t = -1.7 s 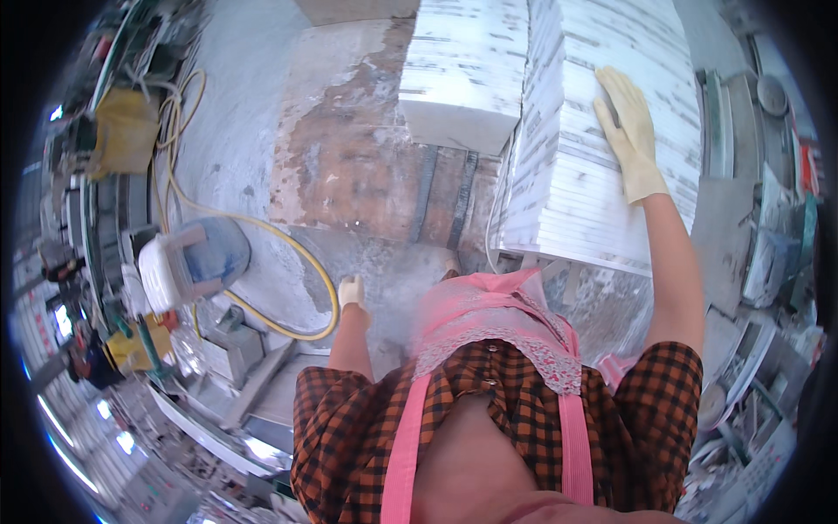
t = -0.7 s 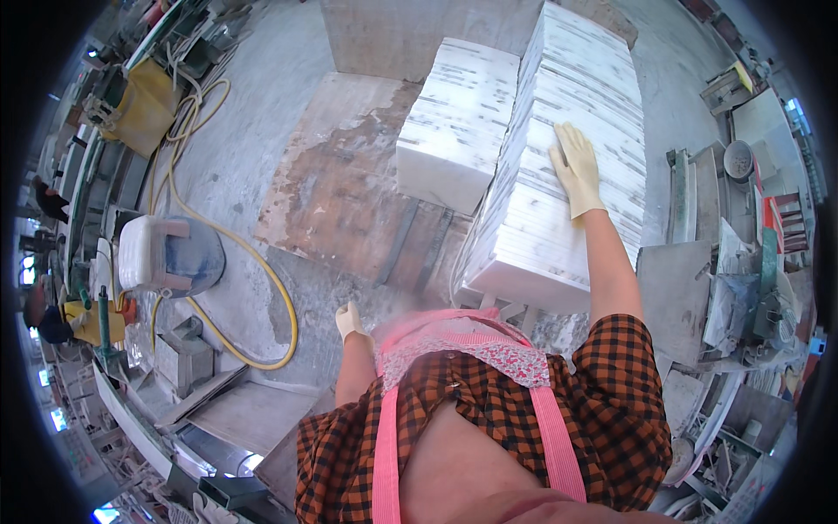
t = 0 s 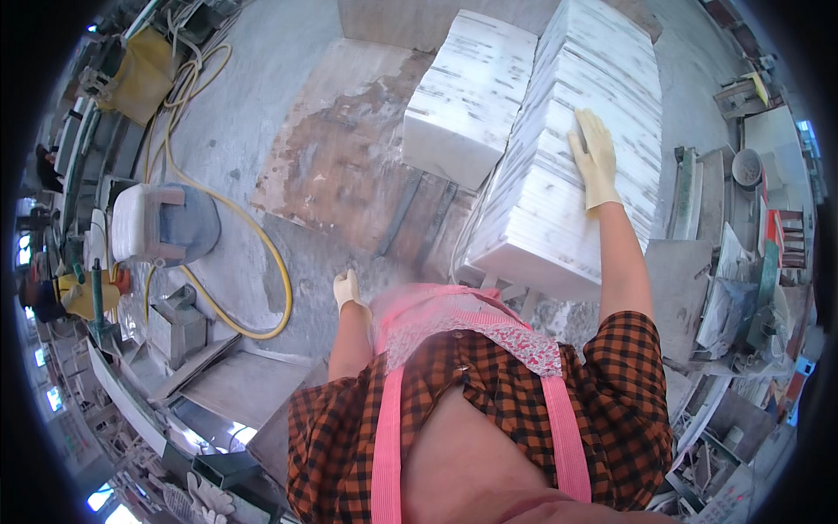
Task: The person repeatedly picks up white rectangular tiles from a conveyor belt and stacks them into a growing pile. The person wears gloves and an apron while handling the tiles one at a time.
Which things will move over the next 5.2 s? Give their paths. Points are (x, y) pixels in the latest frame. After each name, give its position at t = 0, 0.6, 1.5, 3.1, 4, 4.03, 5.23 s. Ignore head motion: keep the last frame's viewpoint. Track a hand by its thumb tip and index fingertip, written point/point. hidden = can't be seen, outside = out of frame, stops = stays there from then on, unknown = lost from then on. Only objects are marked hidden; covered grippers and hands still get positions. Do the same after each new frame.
left hand: (351, 269)/(353, 270) (356, 261)/(356, 261) (354, 261)/(357, 262) (352, 255)/(353, 254) (349, 263)/(353, 263) (349, 267)/(353, 268) (501, 82)/(495, 80)

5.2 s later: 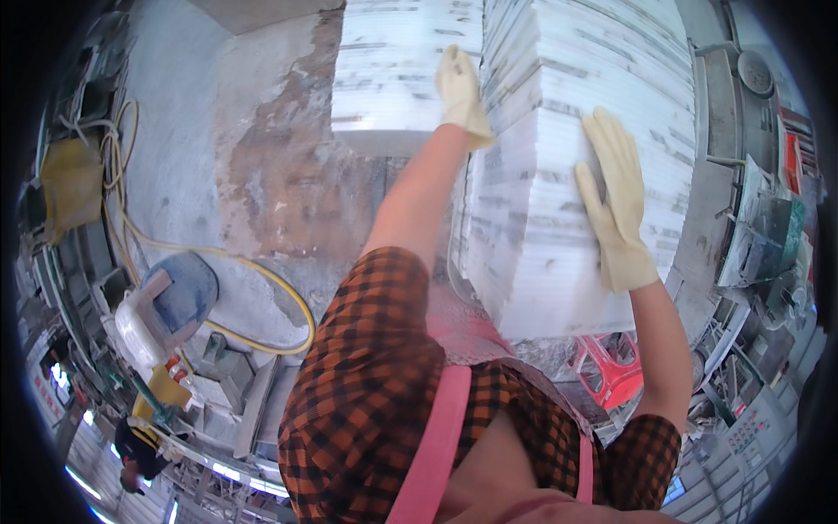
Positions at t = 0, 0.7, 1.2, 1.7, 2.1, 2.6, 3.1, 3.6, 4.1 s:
white marble tile: hidden hidden (501, 505) (499, 496) (489, 486) (487, 497) (503, 518) (484, 516) (291, 416)
left hand: (457, 56)/(448, 48) (385, 410)/(386, 406) (508, 445)/(508, 438) (512, 490)/(515, 486) (508, 485)/(508, 477) (506, 492)/(502, 487) (502, 498)/(496, 495) (489, 516)/(480, 514) (319, 427)/(310, 420)
right hand: (584, 166)/(590, 121) (547, 167)/(529, 122) (371, 382)/(353, 375) (464, 398)/(456, 392) (492, 401)/(483, 394) (495, 422)/(490, 413) (467, 433)/(461, 418) (376, 405)/(373, 383) (475, 86)/(477, 42)

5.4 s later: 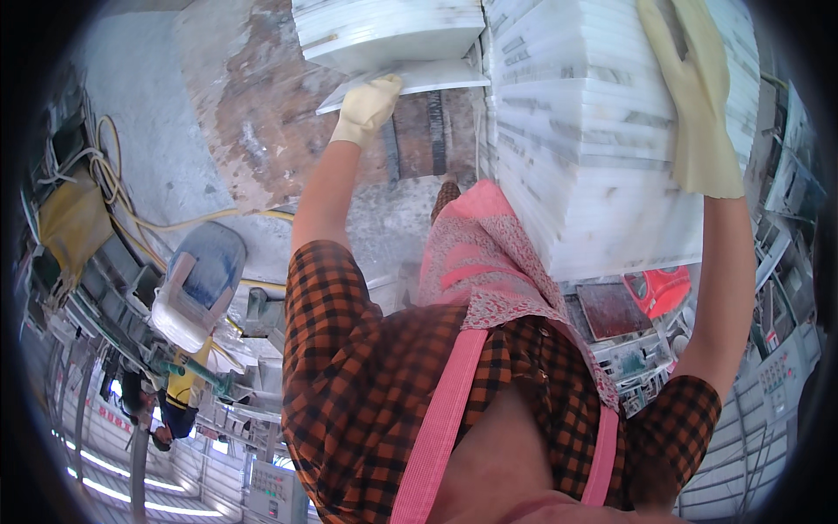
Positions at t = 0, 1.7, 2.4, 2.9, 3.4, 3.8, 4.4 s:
white marble tile: (406, 80) (402, 62) hidden hidden hidden hidden hidden
white marble tile: (529, 425) (529, 425) (529, 425) (529, 425) (529, 425) (438, 444) (432, 465)
left hand: (388, 91)/(389, 89) (316, 92)/(317, 93) (369, 287)/(368, 281) (482, 391)/(488, 384) (480, 449)/(481, 447) (444, 448)/(448, 444) (436, 470)/(432, 464)
right hand: (649, 9)/outside (670, 38)/(669, 2) (640, 16)/outside (262, 303)/(226, 256) (396, 407)/(381, 393) (463, 425)/(455, 413) (481, 420)/(473, 411)

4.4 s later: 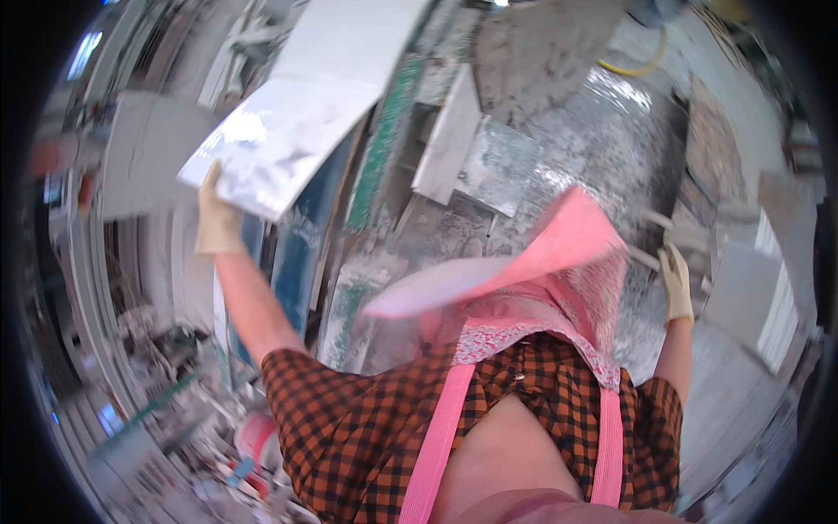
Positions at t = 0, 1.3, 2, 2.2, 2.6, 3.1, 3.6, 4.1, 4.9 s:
white marble tile: (262, 148) (702, 84) (749, 180) (746, 195) (739, 202) (738, 207) (754, 216) stops
left hand: (218, 168)/(228, 157) (697, 62)/(688, 45) (747, 169)/(749, 179) (748, 193)/(747, 193) (741, 200)/(741, 201) (744, 213)/(741, 210) (760, 203)/(763, 207) (742, 156)/(733, 157) (739, 165)/(731, 163)
right hand: (661, 253)/(663, 240) (800, 279)/(802, 275) (794, 282)/(797, 280) (795, 282)/(797, 281) (793, 283)/(795, 281) (793, 284)/(794, 281) (793, 283)/(795, 282) (789, 295)/(789, 294) (790, 297)/(789, 297)

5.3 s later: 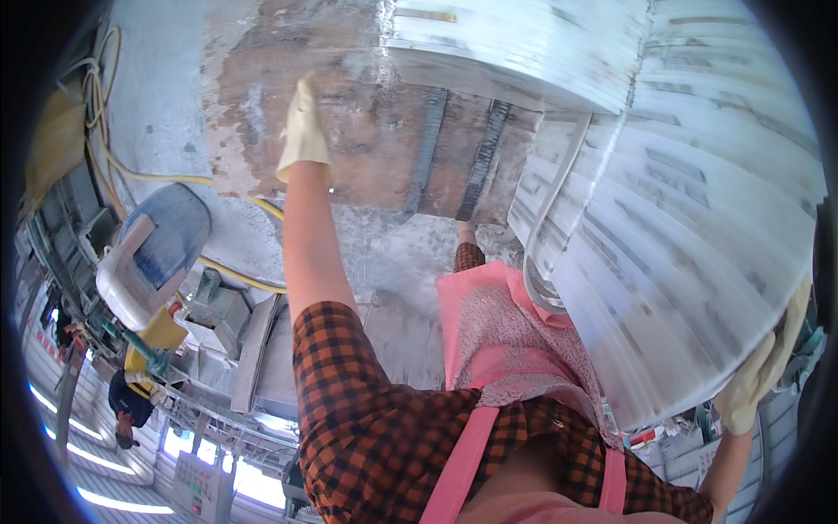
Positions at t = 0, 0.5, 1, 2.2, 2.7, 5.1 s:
white marble tile: hidden hidden hidden (374, 462) (360, 449) (271, 203)
left hand: (301, 86)/(317, 81) (374, 51)/(379, 47) (376, 261)/(372, 255) (410, 458)/(410, 453) (366, 447)/(371, 445) (243, 254)/(237, 236)
right hand: (776, 330)/(793, 285) (766, 353)/(793, 317) (775, 319)/(793, 275) (362, 369)/(336, 359) (471, 396)/(465, 385) (736, 341)/(773, 310)

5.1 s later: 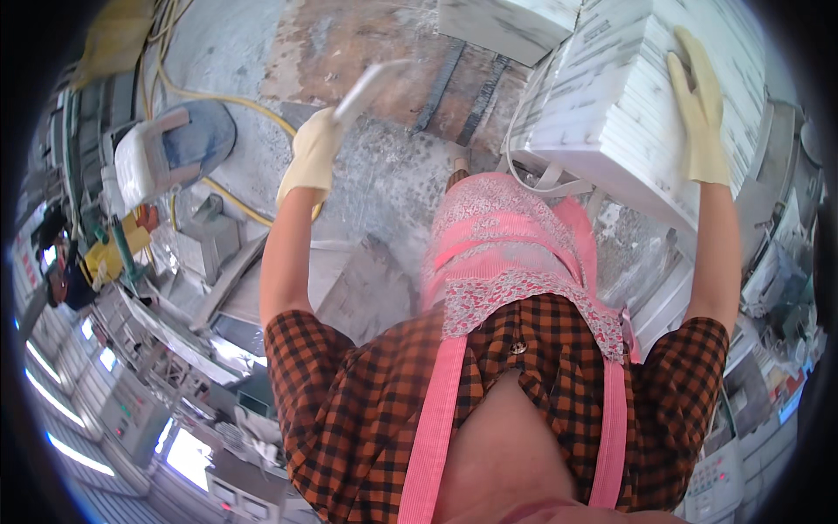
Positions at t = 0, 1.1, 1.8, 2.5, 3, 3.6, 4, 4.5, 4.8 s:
white marble tile: (367, 89) (463, 41) (473, 47) (472, 44) (461, 50) (466, 51) (467, 50) (469, 46) (465, 39)
left hand: (338, 127)/(333, 121) (458, 50)/(458, 41) (429, 29)/(411, 15) (411, 22)/(371, 29) (449, 51)/(447, 52) (454, 53)/(456, 53) (454, 51)/(457, 50) (453, 40)/(458, 41) (449, 25)/(459, 29)

